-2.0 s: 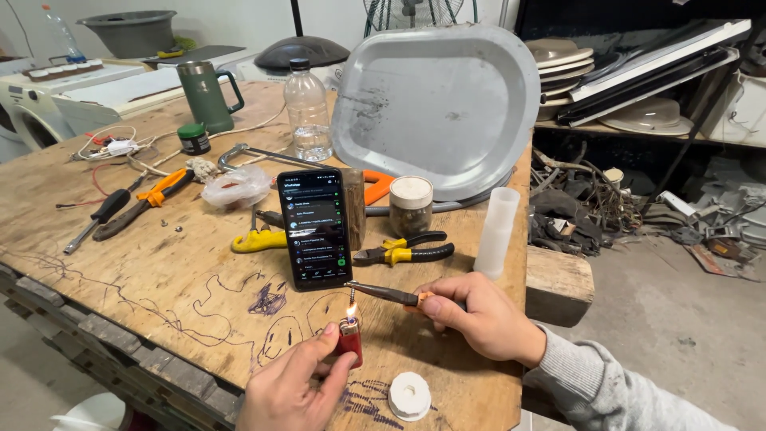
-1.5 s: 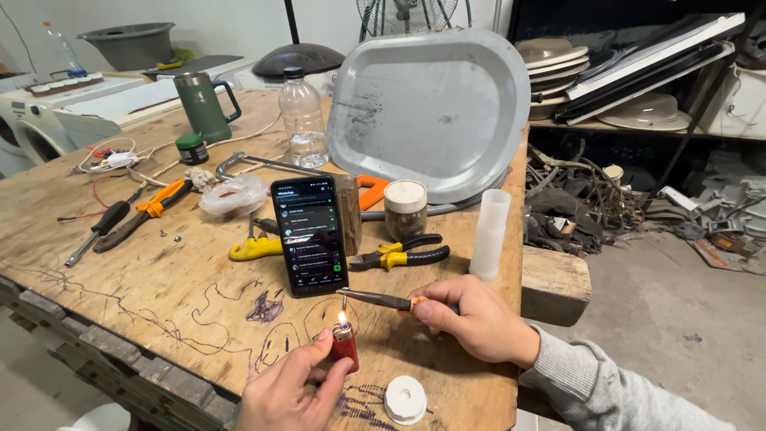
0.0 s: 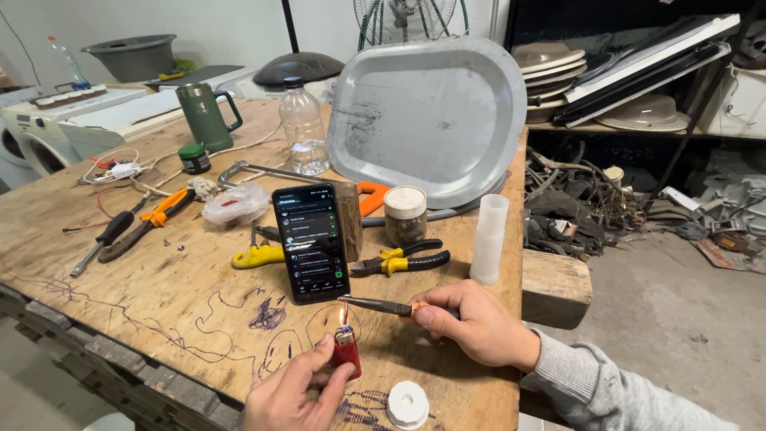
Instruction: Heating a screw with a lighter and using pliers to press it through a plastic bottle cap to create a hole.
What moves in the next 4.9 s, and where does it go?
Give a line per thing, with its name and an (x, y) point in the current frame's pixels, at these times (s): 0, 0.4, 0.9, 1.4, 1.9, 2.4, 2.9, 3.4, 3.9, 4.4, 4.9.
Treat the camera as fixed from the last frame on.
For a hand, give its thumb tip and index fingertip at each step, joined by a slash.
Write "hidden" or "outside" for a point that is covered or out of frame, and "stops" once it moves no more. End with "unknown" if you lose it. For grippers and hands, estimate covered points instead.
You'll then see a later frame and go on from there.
red lighter: (347, 352) (348, 351) outside outside outside outside outside outside stops
orange-handled needle-nose pliers: (409, 310) (415, 311) (495, 394) (498, 386) (494, 387) (481, 387) (479, 381) (476, 380) stops
small metal screw: (346, 306) (351, 307) (425, 409) (427, 402) (427, 411) (414, 409) (410, 400) (408, 400) stops
left hand: (345, 371)/(328, 351) (345, 377)/(340, 352) outside outside outside outside outside outside outside outside outside
right hand: (418, 315)/(412, 329) (425, 319)/(420, 328) (509, 415)/(498, 369) (513, 407)/(505, 358) (509, 407)/(500, 359) (496, 408)/(487, 353) (492, 406)/(482, 348) (488, 404)/(481, 346) (485, 407)/(480, 347) stops

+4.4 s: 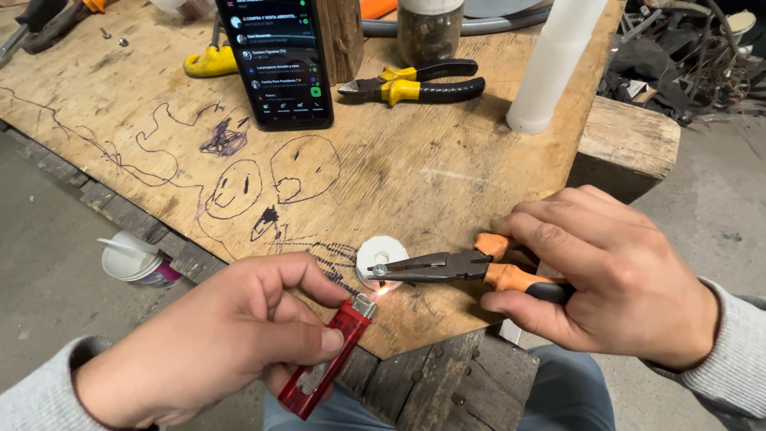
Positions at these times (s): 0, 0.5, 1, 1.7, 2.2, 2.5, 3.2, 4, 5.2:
red lighter: (328, 357) (328, 355) (327, 355) (323, 355) (323, 356) (311, 351) (309, 350) (234, 189) hidden
orange-handled needle-nose pliers: (481, 267) (478, 267) (477, 266) (473, 267) (473, 266) (476, 262) (475, 265) (564, 214) (669, 194)
small metal screw: (381, 275) (379, 275) (378, 273) (373, 274) (374, 272) (375, 267) (376, 269) (470, 186) (604, 143)
black smartphone: (276, 48) (276, 48) (276, 48) (276, 48) (276, 48) (276, 48) (276, 48) (276, 48) outside
left hand: (332, 340)/(344, 321) (334, 337)/(344, 319) (333, 336)/(345, 318) (328, 334)/(343, 316) (328, 336)/(345, 316) (314, 329)/(331, 307) (312, 328)/(328, 311) (212, 207)/(230, 130) (351, 10)/outside
right hand: (489, 297)/(501, 227) (485, 300)/(500, 229) (485, 298)/(500, 227) (480, 299)/(496, 229) (480, 301)/(495, 230) (485, 294)/(502, 226) (484, 298)/(499, 226) (592, 234)/(552, 207) (724, 209)/(633, 207)

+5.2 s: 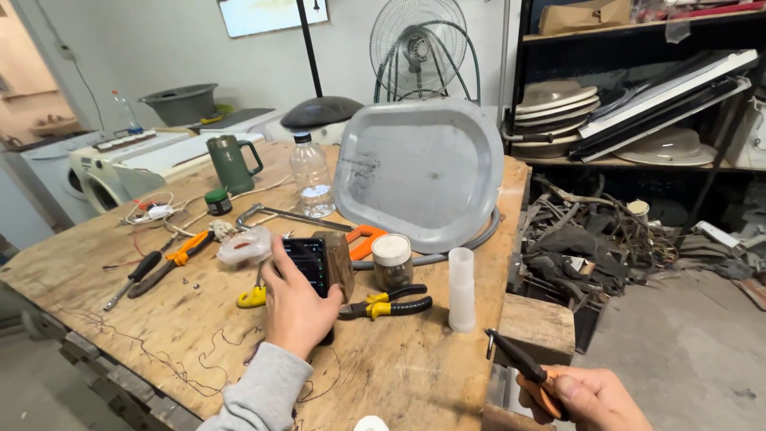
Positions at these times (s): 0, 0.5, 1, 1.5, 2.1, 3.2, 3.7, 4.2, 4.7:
orange-handled needle-nose pliers: (535, 376) (542, 371) (523, 365) (512, 367) (537, 387) (532, 419) (526, 419) (522, 415) (526, 410)
small metal screw: (490, 345) (493, 340) (473, 335) (461, 338) (483, 354) (479, 388) (471, 393) stops
black smartphone: (306, 266) (203, 316) (209, 336) (213, 338) hidden (188, 356) stops
dark wooden block: (336, 263) (336, 263) (336, 263) (336, 263) (316, 275) (347, 367) stops
left hand: (333, 287)/(273, 237) (199, 359)/(208, 279) (199, 364)/(204, 304) (203, 365)/(207, 303) (300, 274)/(302, 233) (338, 400)/(324, 302) outside outside outside/(368, 423)
right hand: (562, 385)/(523, 387) (566, 379)/(540, 378) (542, 371)/(518, 371) (529, 375)/(500, 379) (556, 396)/(522, 387) (549, 426)/(515, 420) (542, 429)/(511, 422) (537, 424)/(510, 415) (538, 420)/(513, 411)

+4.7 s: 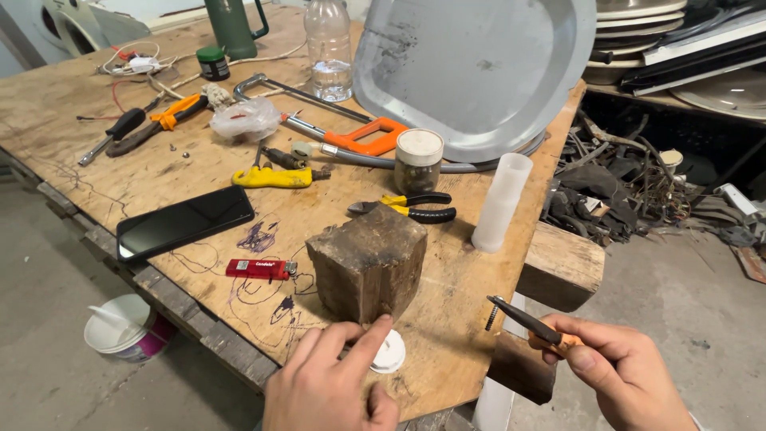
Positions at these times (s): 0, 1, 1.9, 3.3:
red lighter: (261, 269) (261, 269) (269, 274) (354, 377)
orange-handled needle-nose pliers: (557, 340) (489, 335) (482, 346) (487, 346)
small metal screw: (492, 315) (414, 340) (406, 353) (410, 352)
left hand: (370, 396)/(385, 325) (368, 374)/(375, 347) (267, 321)/(261, 268) (357, 370)/(355, 367)
right hand: (572, 352)/(538, 337) (501, 355)/(493, 318) (491, 366)/(485, 329) (502, 366)/(497, 346)

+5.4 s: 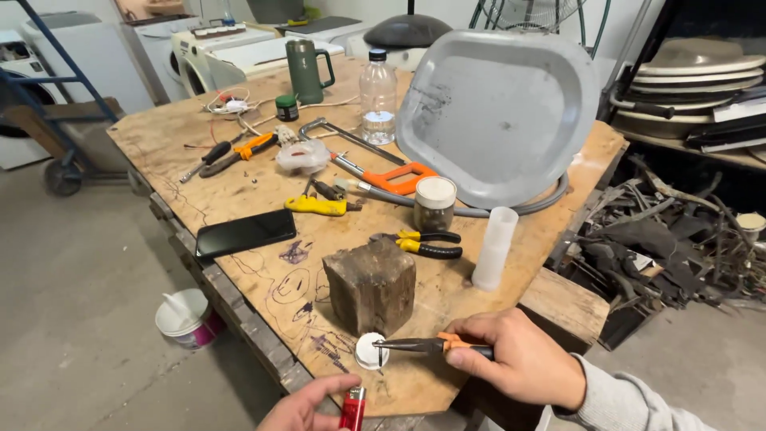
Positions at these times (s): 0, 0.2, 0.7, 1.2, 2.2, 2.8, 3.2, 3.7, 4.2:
left hand: (333, 425)/(354, 380) outside/(358, 391) (349, 416)/(366, 398) (346, 401)/(358, 405) (353, 405)/(372, 403) (352, 405)/(371, 402) (352, 401)/(369, 403) (351, 393)/(359, 409) (350, 397)/(366, 404)
right hand: (450, 354)/(447, 341) (448, 353)/(449, 342) (437, 361)/(435, 335) (440, 364)/(438, 334) (439, 362)/(438, 329) (436, 360)/(440, 327) (436, 364)/(443, 328) stops

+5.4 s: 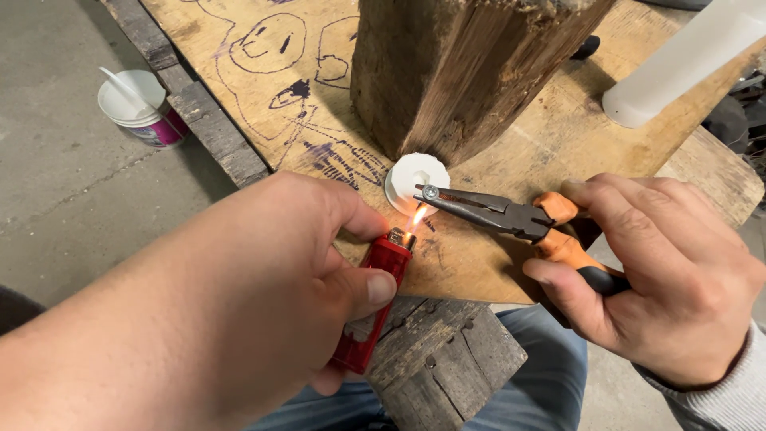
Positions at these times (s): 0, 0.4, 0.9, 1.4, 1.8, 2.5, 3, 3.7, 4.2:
red lighter: (372, 302) (365, 302) (358, 303) (352, 301) (356, 298) (346, 300) (345, 293) (334, 307) (304, 285)
orange-handled needle-nose pliers: (540, 224) (539, 223) (540, 226) (542, 229) (538, 230) (541, 237) (539, 237) (538, 244) (538, 247)
small metal screw: (427, 198) (425, 197) (426, 198) (428, 201) (425, 200) (431, 209) (431, 204) (431, 211) (428, 215)
left hand: (379, 290)/(408, 277) (368, 292)/(398, 277) (357, 292)/(383, 268) (355, 287)/(380, 264) (372, 276)/(395, 279) (356, 284)/(386, 298) (358, 279)/(388, 295) (337, 291)/(360, 292) (306, 275)/(347, 258)
right hand: (531, 252)/(574, 186) (529, 251)/(575, 187) (528, 254)/(572, 192) (529, 259)/(570, 197) (528, 260)/(567, 197) (529, 268)/(568, 202) (528, 268)/(571, 202) (522, 275)/(571, 210) (526, 280)/(573, 212)

